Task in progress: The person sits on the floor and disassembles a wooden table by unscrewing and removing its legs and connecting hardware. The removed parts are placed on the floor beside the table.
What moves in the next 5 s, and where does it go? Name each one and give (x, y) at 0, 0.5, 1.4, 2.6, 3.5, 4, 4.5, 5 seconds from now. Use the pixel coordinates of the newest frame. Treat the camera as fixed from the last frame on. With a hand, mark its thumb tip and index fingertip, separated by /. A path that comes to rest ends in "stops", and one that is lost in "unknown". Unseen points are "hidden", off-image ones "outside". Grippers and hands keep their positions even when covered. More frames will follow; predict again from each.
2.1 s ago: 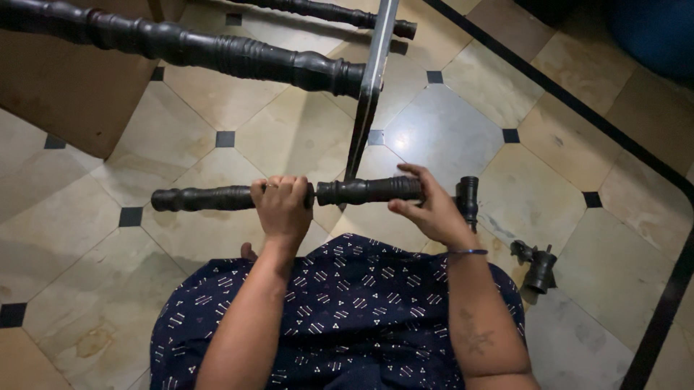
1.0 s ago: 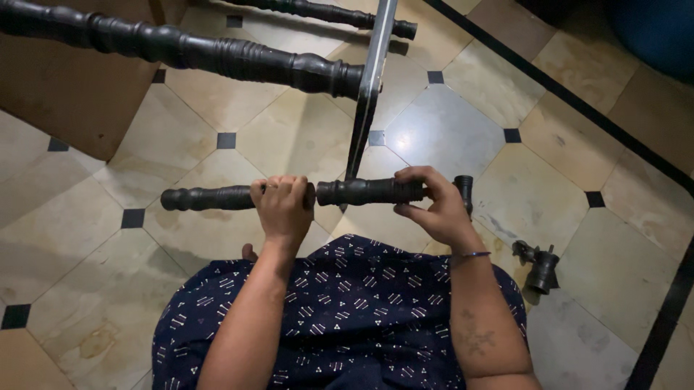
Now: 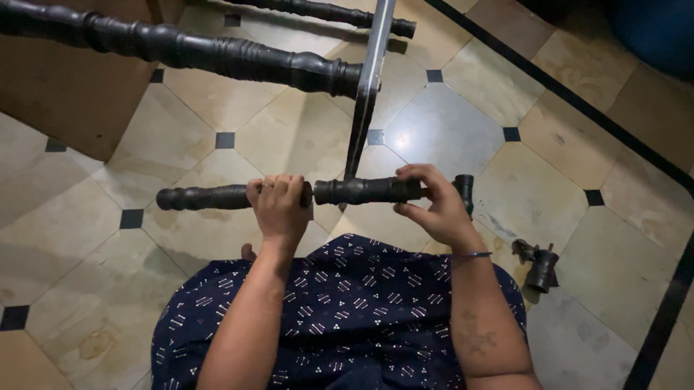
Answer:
right hand: (394, 202)/(399, 174) (397, 205)/(404, 167) (400, 189)/(407, 163) (401, 198)/(408, 169) (399, 199)/(406, 167) (395, 197)/(401, 164) stops

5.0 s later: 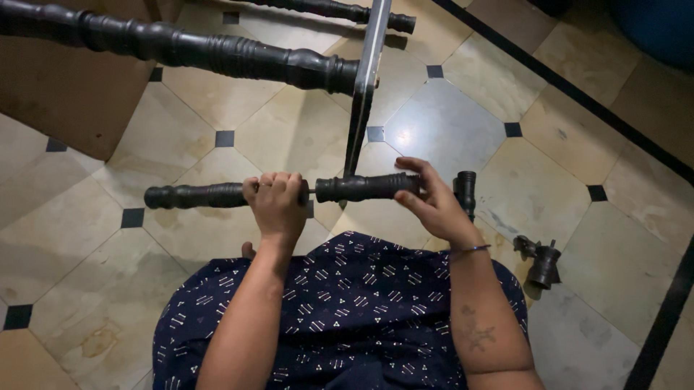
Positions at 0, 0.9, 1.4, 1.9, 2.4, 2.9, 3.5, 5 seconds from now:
black turned leg segment: (368, 187) (365, 190) (358, 191) (339, 214) (326, 216) (301, 185) (293, 192) (294, 192)
black turned leg segment: (266, 193) (271, 192) (262, 189) (268, 162) (262, 147) (211, 157) (212, 158) (203, 159)
black turned leg segment: (183, 196) (201, 193) (183, 186) (196, 108) (203, 92) (122, 135) (115, 137) (109, 140)
left hand: (299, 184)/(299, 178) (299, 187)/(298, 183) (294, 188)/(294, 185) (285, 181)/(258, 150) (262, 158)/(282, 155) (220, 154)/(233, 150) (219, 155)/(233, 151) (211, 156)/(219, 152)
right hand: (396, 191)/(398, 167) (392, 206)/(395, 177) (380, 200)/(387, 179) (357, 241)/(352, 218) (340, 225)/(327, 222) (337, 204)/(344, 192) (324, 195)/(332, 184) (322, 207)/(331, 186)

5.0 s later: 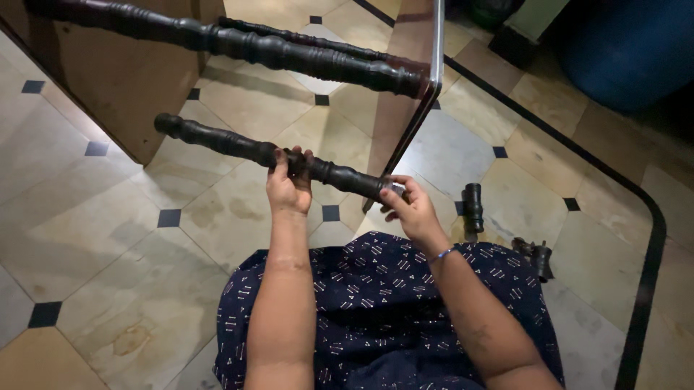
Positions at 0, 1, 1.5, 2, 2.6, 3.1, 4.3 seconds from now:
black turned leg segment: (356, 182) (354, 181) (354, 179) (354, 177) (356, 178) (367, 197) (338, 226)
black turned leg segment: (192, 132) (196, 137) (197, 139) (200, 145) (199, 141) (198, 157) (208, 135)
right hand: (384, 192)/(386, 178) (379, 206)/(385, 182) (382, 203)/(393, 175) (386, 189)/(388, 172) (381, 197)/(387, 174) (390, 206)/(393, 183) (342, 247)/(331, 217)

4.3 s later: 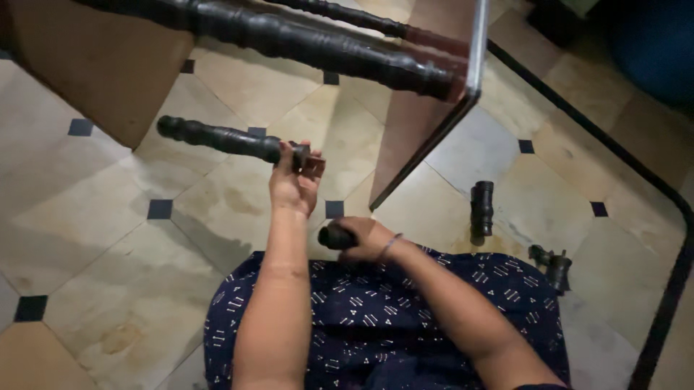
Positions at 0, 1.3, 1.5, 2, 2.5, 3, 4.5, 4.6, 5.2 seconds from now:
black turned leg segment: (338, 235) (493, 211) (494, 210) (495, 211) (495, 211) (497, 210) (489, 234) stops
black turned leg segment: (272, 149) (306, 167) (305, 167) (306, 165) (310, 164) (309, 163) (297, 178) (293, 181) (300, 232)
black turned leg segment: (195, 132) (275, 129) (273, 126) (274, 124) (279, 126) (277, 125) (190, 130) (187, 117) (185, 174)
left hand: (281, 146)/(290, 144) (318, 168)/(315, 170) (316, 170)/(313, 172) (317, 168)/(315, 171) (324, 167)/(315, 167) (321, 165)/(317, 168) (328, 194)/(326, 179) (327, 197)/(328, 175) (202, 180)/(217, 147)
right hand: (341, 258)/(331, 224) (495, 200)/(509, 190) (497, 196)/(514, 189) (507, 185)/(517, 192) (512, 182)/(512, 193) (521, 184)/(515, 191) (327, 215)/(336, 174) (312, 220)/(318, 178) (331, 265)/(320, 242)

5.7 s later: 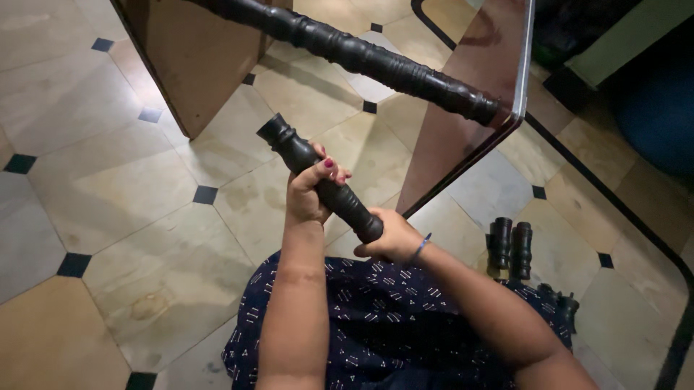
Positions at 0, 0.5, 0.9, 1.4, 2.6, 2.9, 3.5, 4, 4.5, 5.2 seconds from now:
black turned leg segment: (359, 218) (366, 212) (384, 199) (389, 201) (404, 201) (476, 203) (571, 246) (533, 243) stops
black turned leg segment: (294, 151) (294, 173) (319, 141) (326, 143) (306, 155) (279, 154) (423, 237) (456, 220) (454, 226) (464, 230)
left hand: (329, 164)/(321, 152) (323, 156)/(308, 157) (331, 147)/(316, 137) (356, 166)/(344, 146) (327, 152)/(317, 152) (316, 169)/(314, 140) (473, 242)/(462, 224) (497, 222)/(480, 212) (494, 224)/(476, 216) (485, 218)/(461, 212)
right hand: (359, 253)/(361, 232) (369, 212)/(370, 197) (377, 225)/(389, 201) (385, 220)/(397, 198) (408, 209)/(414, 194) (465, 204)/(490, 193) (558, 243)/(577, 252) (528, 240)/(547, 243) (533, 237)/(546, 241) (537, 238)/(553, 243)

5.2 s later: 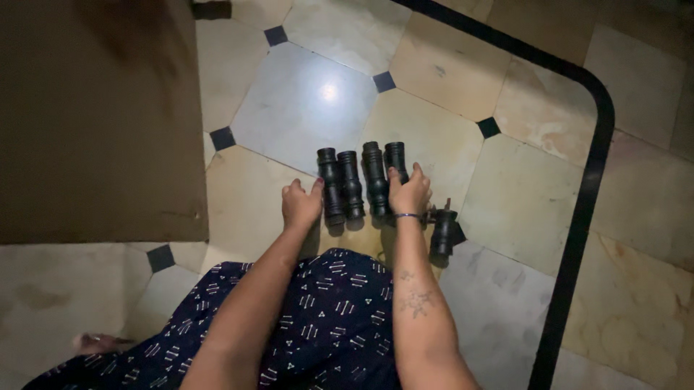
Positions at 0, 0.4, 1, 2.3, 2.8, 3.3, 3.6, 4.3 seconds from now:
black turned leg segment: (398, 171) (397, 178) (337, 249) stops
black turned leg segment: (331, 186) (341, 197) stops
left hand: (320, 181)/(299, 182) (303, 210)/(293, 203) outside outside outside/(2, 184) outside outside outside
right hand: (391, 172)/(417, 164) (395, 174)/(423, 167) (153, 235)/(160, 198) (32, 228)/(31, 182) (37, 228)/(39, 179) (20, 229)/(12, 190) (31, 231)/(39, 177) (18, 237)/(0, 192)

